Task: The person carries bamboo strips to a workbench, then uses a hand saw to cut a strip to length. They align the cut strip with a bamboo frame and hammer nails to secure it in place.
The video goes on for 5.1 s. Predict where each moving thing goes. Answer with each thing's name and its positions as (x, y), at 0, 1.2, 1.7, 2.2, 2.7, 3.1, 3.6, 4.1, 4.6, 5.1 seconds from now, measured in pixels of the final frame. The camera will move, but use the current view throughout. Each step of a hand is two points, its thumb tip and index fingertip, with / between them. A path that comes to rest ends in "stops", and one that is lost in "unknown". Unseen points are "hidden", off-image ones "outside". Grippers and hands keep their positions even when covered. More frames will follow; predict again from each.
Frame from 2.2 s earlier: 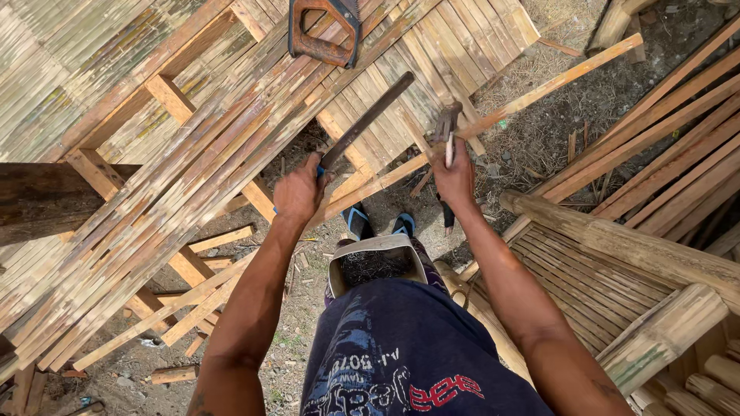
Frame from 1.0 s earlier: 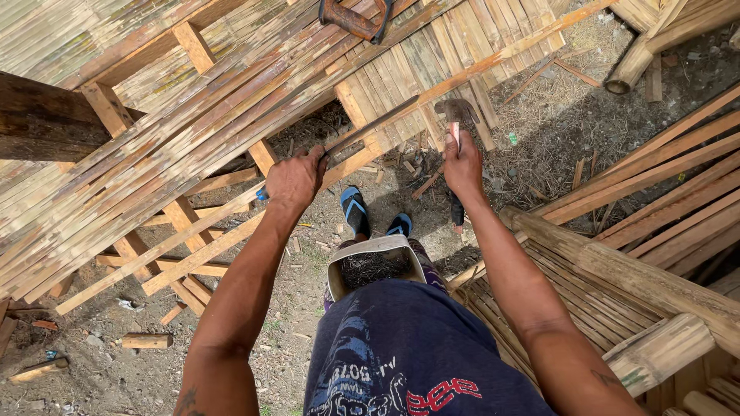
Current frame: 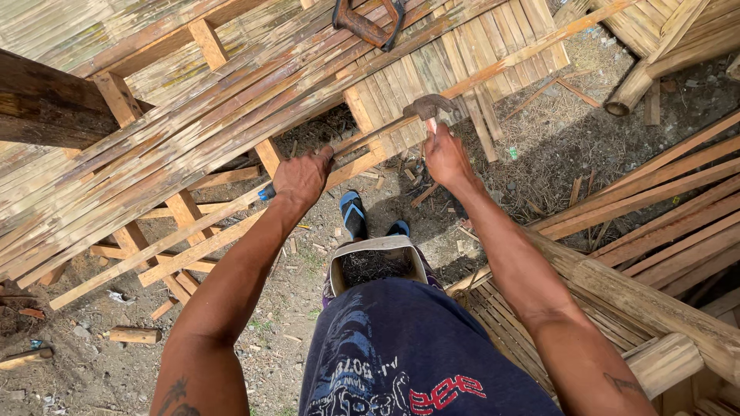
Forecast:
claw hammer: (434, 132) (442, 120) (432, 154) (432, 134) (434, 133) (438, 128) (420, 130) (401, 134) (405, 134) (399, 129)
machete with blue handle: (346, 149) (353, 151) (339, 161) (333, 167) (325, 168) (320, 167) (323, 167) (322, 148) stops
long bamboo strip: (349, 146) (352, 157) (343, 161) (338, 167) (332, 166) (328, 166) (332, 166) (340, 166) stops
left hand: (331, 159)/(323, 153) (332, 177)/(330, 167) (319, 176)/(312, 174) (317, 181)/(311, 179) (312, 185)/(300, 186) (308, 180)/(300, 181) (312, 179)/(301, 182) (323, 190)/(300, 181) (323, 186)/(302, 180) (326, 187)/(304, 185)
right hand: (440, 118)/(443, 118) (435, 119)/(439, 111) (423, 152)/(429, 138) (428, 136)/(435, 129) (430, 138)/(435, 133) (420, 132)/(421, 120) (408, 131)/(414, 119) (394, 143)/(402, 125) (395, 146)/(408, 129) (395, 140)/(410, 136)

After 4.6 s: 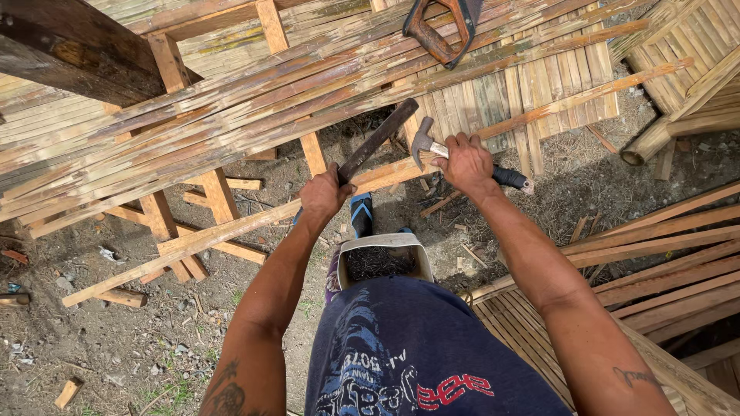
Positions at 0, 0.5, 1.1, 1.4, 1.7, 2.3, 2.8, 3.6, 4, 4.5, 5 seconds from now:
claw hammer: (445, 153) (441, 147) (539, 123) (490, 141) (507, 142) (515, 102) outside (283, 17) (276, 18) outside (404, 8)
machete with blue handle: (362, 154) (361, 156) (365, 152) (379, 142) (445, 111) (493, 83) stops
long bamboo strip: (372, 176) (373, 176) (372, 176) (383, 173) (410, 161) (413, 153) outside (156, 29) (148, 33) (166, 35) (181, 18)
small bamboo sliver: hidden hidden (513, 118) (528, 96) stops
left hand: (356, 189)/(334, 178) (358, 190)/(336, 184) (359, 188)/(339, 170) (362, 175)/(348, 166) (419, 142)/(411, 116) (434, 149)/(437, 137) outside (224, 33)/(223, 12) (236, 39)/(231, 25) (246, 38)/(249, 14) (317, 16)/outside
right hand: (433, 162)/(448, 148) (435, 157)/(450, 156) (533, 130)/(541, 119) (486, 145)/(496, 126) (503, 145)/(513, 125) (504, 105)/(507, 88) outside (287, 26)/(275, 14) (285, 25)/(264, 4) outside (391, 32)/(401, 26)

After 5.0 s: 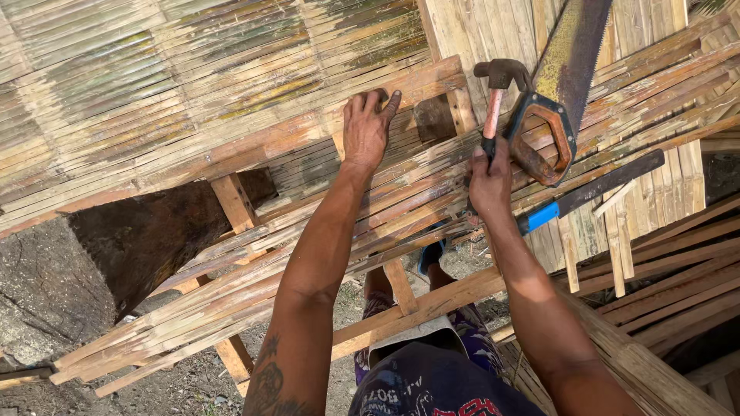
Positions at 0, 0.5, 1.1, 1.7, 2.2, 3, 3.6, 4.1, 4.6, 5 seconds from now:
claw hammer: (491, 119) (471, 104) (473, 85) (470, 71) (471, 102) (484, 137) (488, 126) (490, 113) (523, 119) (481, 116)
long bamboo strip: (243, 153) (234, 157) (236, 173) (236, 173) (236, 173) (237, 153) (234, 154) (227, 150) (229, 158) (220, 160)
left hand: (383, 117)/(399, 93) (393, 135)/(398, 112) (434, 320)/(434, 306) (442, 320)/(438, 316) (465, 284)/(480, 279) (446, 86)/(448, 76) (449, 89)/(445, 82) (435, 96)/(441, 62) (433, 103)/(438, 73) (434, 103)/(437, 71)
right hand: (477, 145)/(485, 134) (469, 154)/(480, 106) (477, 122)/(479, 77) (477, 117)/(476, 69) (470, 145)/(479, 98) (485, 165)/(493, 124) (488, 148)/(494, 128) (495, 143)/(501, 122) (500, 144)/(510, 120) (486, 141)/(490, 142)

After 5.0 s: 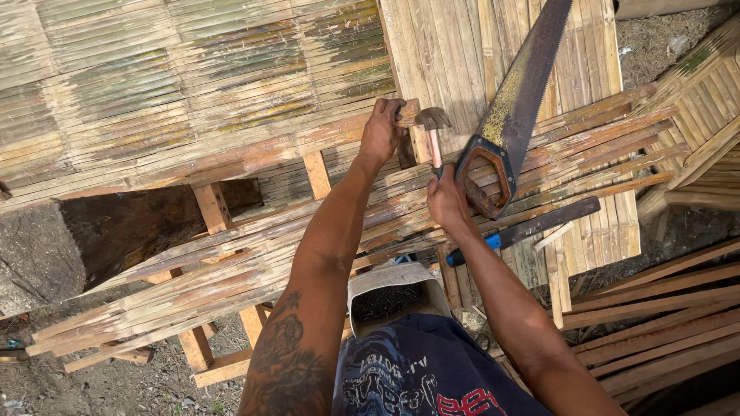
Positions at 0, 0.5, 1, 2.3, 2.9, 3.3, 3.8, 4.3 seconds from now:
claw hammer: (436, 153) (398, 152) (325, 210) (362, 202) (349, 180) (354, 189) (342, 162) (345, 157)
long bamboo strip: (202, 169) (166, 171) stops
left hand: (401, 137)/(403, 110) (376, 274)/(387, 260) (349, 306)/(352, 300) (298, 207)/(300, 201) (312, 147)/(310, 140) (314, 149)/(313, 143) (290, 158)/(295, 138) (287, 226)/(290, 217)
right hand: (439, 175)/(444, 176) (401, 176)/(407, 169) (338, 230)/(341, 221) (361, 221)/(368, 215) (356, 209)/(359, 197) (348, 200)/(351, 190) (350, 191)/(356, 187) (359, 179)/(366, 174)

